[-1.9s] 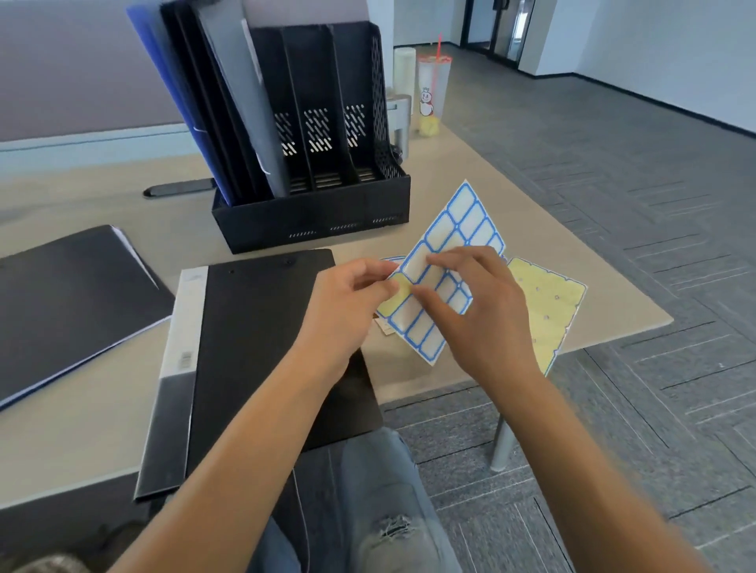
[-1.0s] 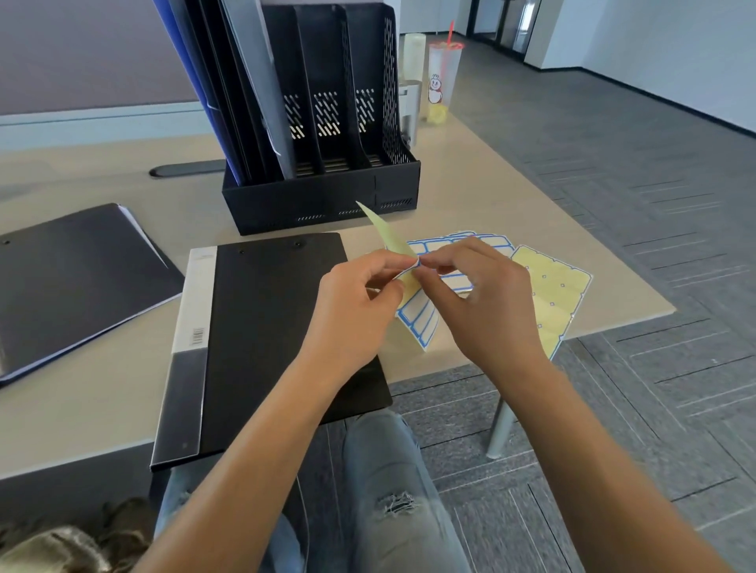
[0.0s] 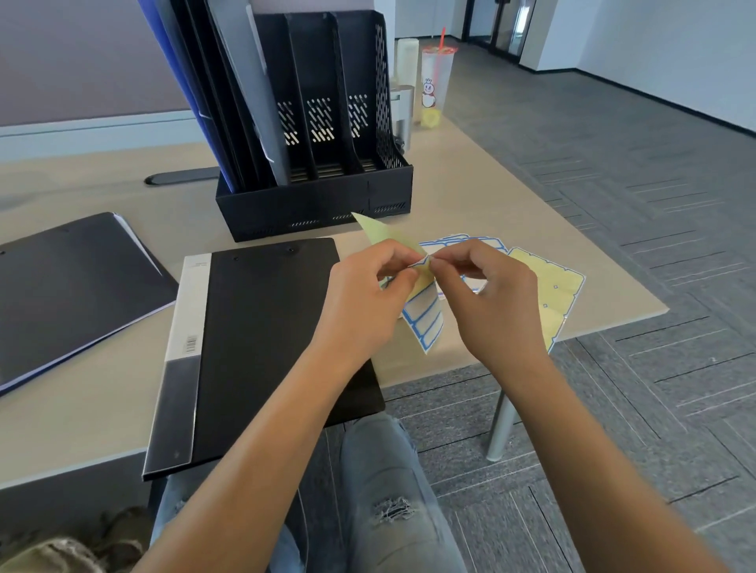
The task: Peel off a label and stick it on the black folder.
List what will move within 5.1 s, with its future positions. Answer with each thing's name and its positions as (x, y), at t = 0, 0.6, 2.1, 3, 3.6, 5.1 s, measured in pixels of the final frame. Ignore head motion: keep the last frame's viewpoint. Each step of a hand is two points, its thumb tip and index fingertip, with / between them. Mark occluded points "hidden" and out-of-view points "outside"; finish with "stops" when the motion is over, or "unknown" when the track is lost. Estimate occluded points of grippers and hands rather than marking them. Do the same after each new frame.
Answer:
black folder with white spine: (262, 346) (262, 346) (262, 346) (263, 331) (224, 245) (207, 208)
sheet of blue-bordered labels: (413, 284) (531, 265) (530, 283) stops
white label with blue border: (428, 259) (580, 238) (287, 281) (280, 309) (286, 190) (312, 65)
left hand: (411, 266)/(422, 262) (488, 230)/(503, 227) (264, 288)/(264, 278) (193, 295)/(164, 282) (111, 231)/(44, 192) (231, 34)/outside
right hand: (439, 263)/(433, 264) (603, 251)/(592, 252) (302, 278)/(304, 280) (291, 301)/(295, 305) (300, 187)/(299, 193) (331, 57)/(334, 81)

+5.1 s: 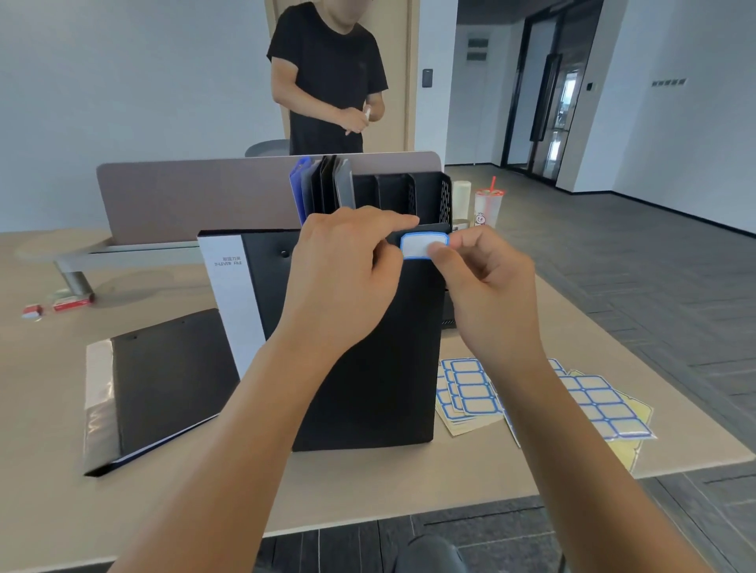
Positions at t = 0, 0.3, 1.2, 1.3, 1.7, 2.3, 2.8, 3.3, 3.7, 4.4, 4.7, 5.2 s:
black folder with white spine: (345, 340) (345, 340) (343, 342) (344, 342) (343, 342) (339, 341) (339, 341) (340, 339) (339, 341) (338, 340) (334, 342) (325, 339)
white label with blue border: (424, 246) (424, 245) (424, 247) (424, 248) (424, 247) (423, 246) (425, 247) (421, 246) (420, 250) (420, 246) (416, 247) (405, 243)
left hand: (381, 235)/(413, 212) (408, 234)/(414, 213) (405, 237)/(411, 215) (406, 236)/(410, 215) (405, 238)/(410, 217) (405, 239)/(411, 218) (404, 237)/(412, 217) (396, 245)/(408, 216) (406, 240)/(413, 221) (399, 249)/(405, 219) (389, 251)/(400, 215) (258, 334)/(181, 302)
right hand: (438, 242)/(439, 256) (437, 241)/(438, 257) (440, 244)/(437, 258) (440, 244)/(437, 257) (440, 244)/(438, 257) (443, 247)/(466, 237) (453, 235)/(463, 225) (444, 254)/(460, 235) (445, 240)/(464, 230) (437, 256)/(437, 251) (427, 273)/(432, 263) (401, 324)/(404, 302)

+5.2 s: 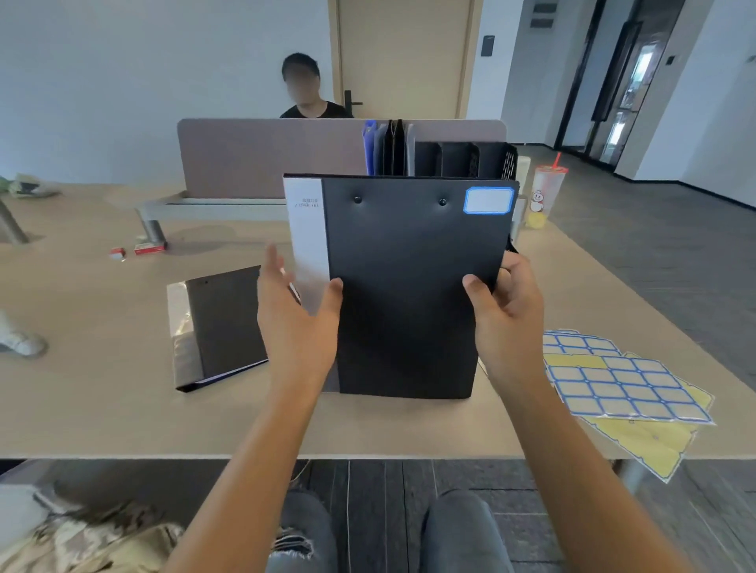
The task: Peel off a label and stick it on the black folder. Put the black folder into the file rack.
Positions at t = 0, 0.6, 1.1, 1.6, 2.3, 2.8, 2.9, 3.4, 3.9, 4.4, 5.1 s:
black folder with white spine: (402, 287) (412, 281) (540, 238) (531, 185) (464, 172) (426, 160) (422, 166) (416, 189) (412, 187) (427, 207) (427, 207)
black folder with papers inside: (224, 325) (224, 325) (224, 325) (224, 325) (224, 325) (224, 325) (224, 325) (224, 325) (224, 325) (241, 323) (262, 342)
white label with blue border: (488, 201) (495, 193) (631, 144) (624, 86) (501, 84) (427, 97) (420, 102) (411, 149) hidden hidden hidden
left hand: (339, 278)/(273, 242) (359, 306)/(305, 263) (479, 259)/(450, 222) (440, 251)/(418, 229) (422, 261)/(411, 234) (413, 271)/(403, 243) (412, 272)/(403, 243) (408, 277)/(401, 246) (405, 283)/(400, 256) (306, 317)/(294, 301) (255, 373)/(244, 362)
right hand: (471, 281)/(477, 261) (469, 306)/(478, 296) (588, 275)/(584, 265) (569, 221)/(567, 216) (483, 193)/(488, 179) (434, 195)/(438, 174) (427, 202)/(431, 181) (417, 239)/(416, 217) (409, 246)/(412, 227) (353, 296)/(354, 277) (299, 392)/(301, 367)

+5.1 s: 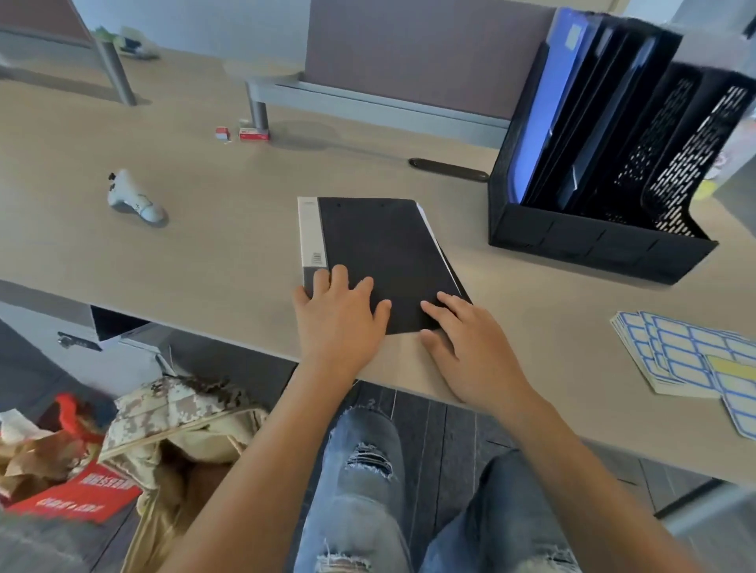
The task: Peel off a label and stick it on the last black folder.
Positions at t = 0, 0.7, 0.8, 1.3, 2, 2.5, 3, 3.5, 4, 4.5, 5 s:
black folder with papers inside: (372, 262) (476, 341) (483, 342) stops
sheet of blue-bordered labels: (738, 396) (738, 396) (738, 396) (738, 396) outside outside outside (755, 445) (746, 440) (739, 438) (750, 431)
left hand: (384, 296)/(366, 280) (527, 399)/(504, 359) (537, 400)/(512, 363) (703, 381)/(670, 358) outside/(750, 368) outside outside (724, 418)/outside (711, 409)/outside (728, 413)/(750, 410) (753, 394)/outside
right hand: (427, 327)/(425, 301) (571, 481)/(557, 428) (575, 486)/(567, 434) outside outside outside outside outside outside outside outside

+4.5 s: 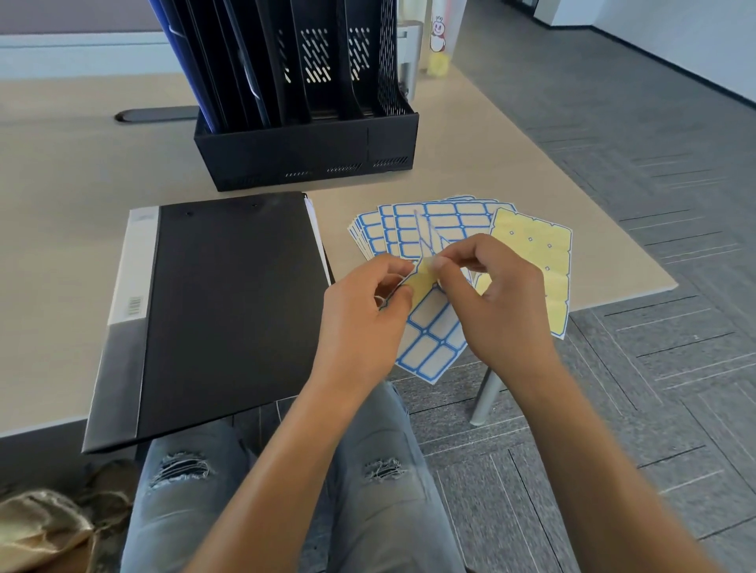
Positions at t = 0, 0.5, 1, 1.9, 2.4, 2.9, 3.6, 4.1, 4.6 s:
black folder with papers inside: (215, 313) (215, 313) (215, 313) (215, 313) (238, 303) (242, 287) (217, 144) (189, 135) (189, 146)
sheet of blue-bordered labels: (431, 301) (454, 285) (466, 244) (390, 233) stops
white label with blue border: (429, 254) (476, 240) (522, 214) (318, 247) (272, 251) (274, 246) (267, 40) (273, 11) outside
left hand: (407, 285)/(417, 275) (428, 257)/(433, 245) (435, 204)/(434, 184) (300, 255)/(305, 243) (180, 257)/(133, 241) (128, 249)/(98, 236) (88, 114)/outside outside outside
right hand: (441, 259)/(440, 264) (495, 240)/(486, 245) (544, 220)/(532, 221) (346, 246)/(347, 237) (284, 244)/(288, 253) (291, 243)/(292, 251) (297, 54)/(290, 70) (302, 16)/(296, 39) outside

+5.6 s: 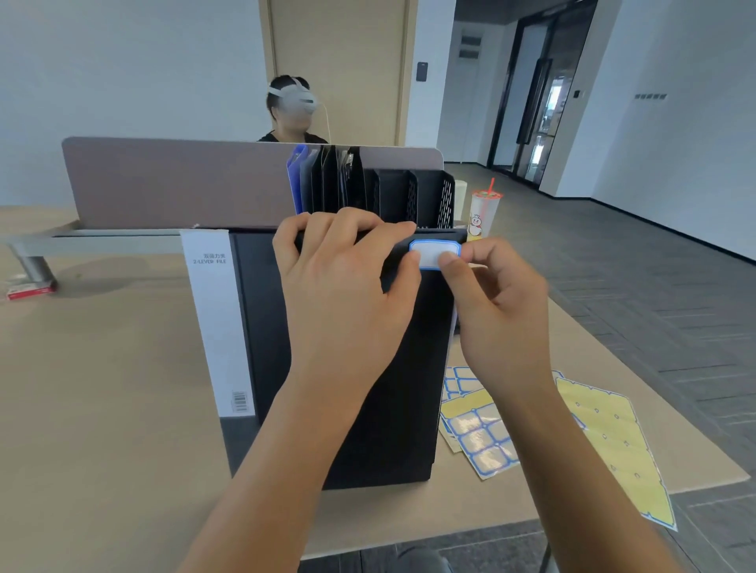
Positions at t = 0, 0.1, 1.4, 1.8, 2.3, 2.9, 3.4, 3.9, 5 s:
black folder with papers inside: (331, 354) (331, 354) (328, 356) (330, 357) (326, 360) (324, 360) (324, 362) (325, 362) (331, 375)
left hand: (407, 245)/(404, 220) (406, 247)/(403, 220) (403, 276)/(393, 219) (401, 273)/(391, 220) (397, 274)/(388, 218) (399, 277)/(390, 222) (405, 272)/(395, 226) (403, 250)/(400, 228) (407, 248)/(401, 231)
right hand: (451, 253)/(450, 272) (452, 254)/(451, 271) (447, 259)/(447, 274) (438, 261)/(441, 277) (454, 262)/(451, 276) (447, 256)/(444, 272) (448, 254)/(446, 271) (452, 257)/(451, 274) (458, 255)/(461, 252)

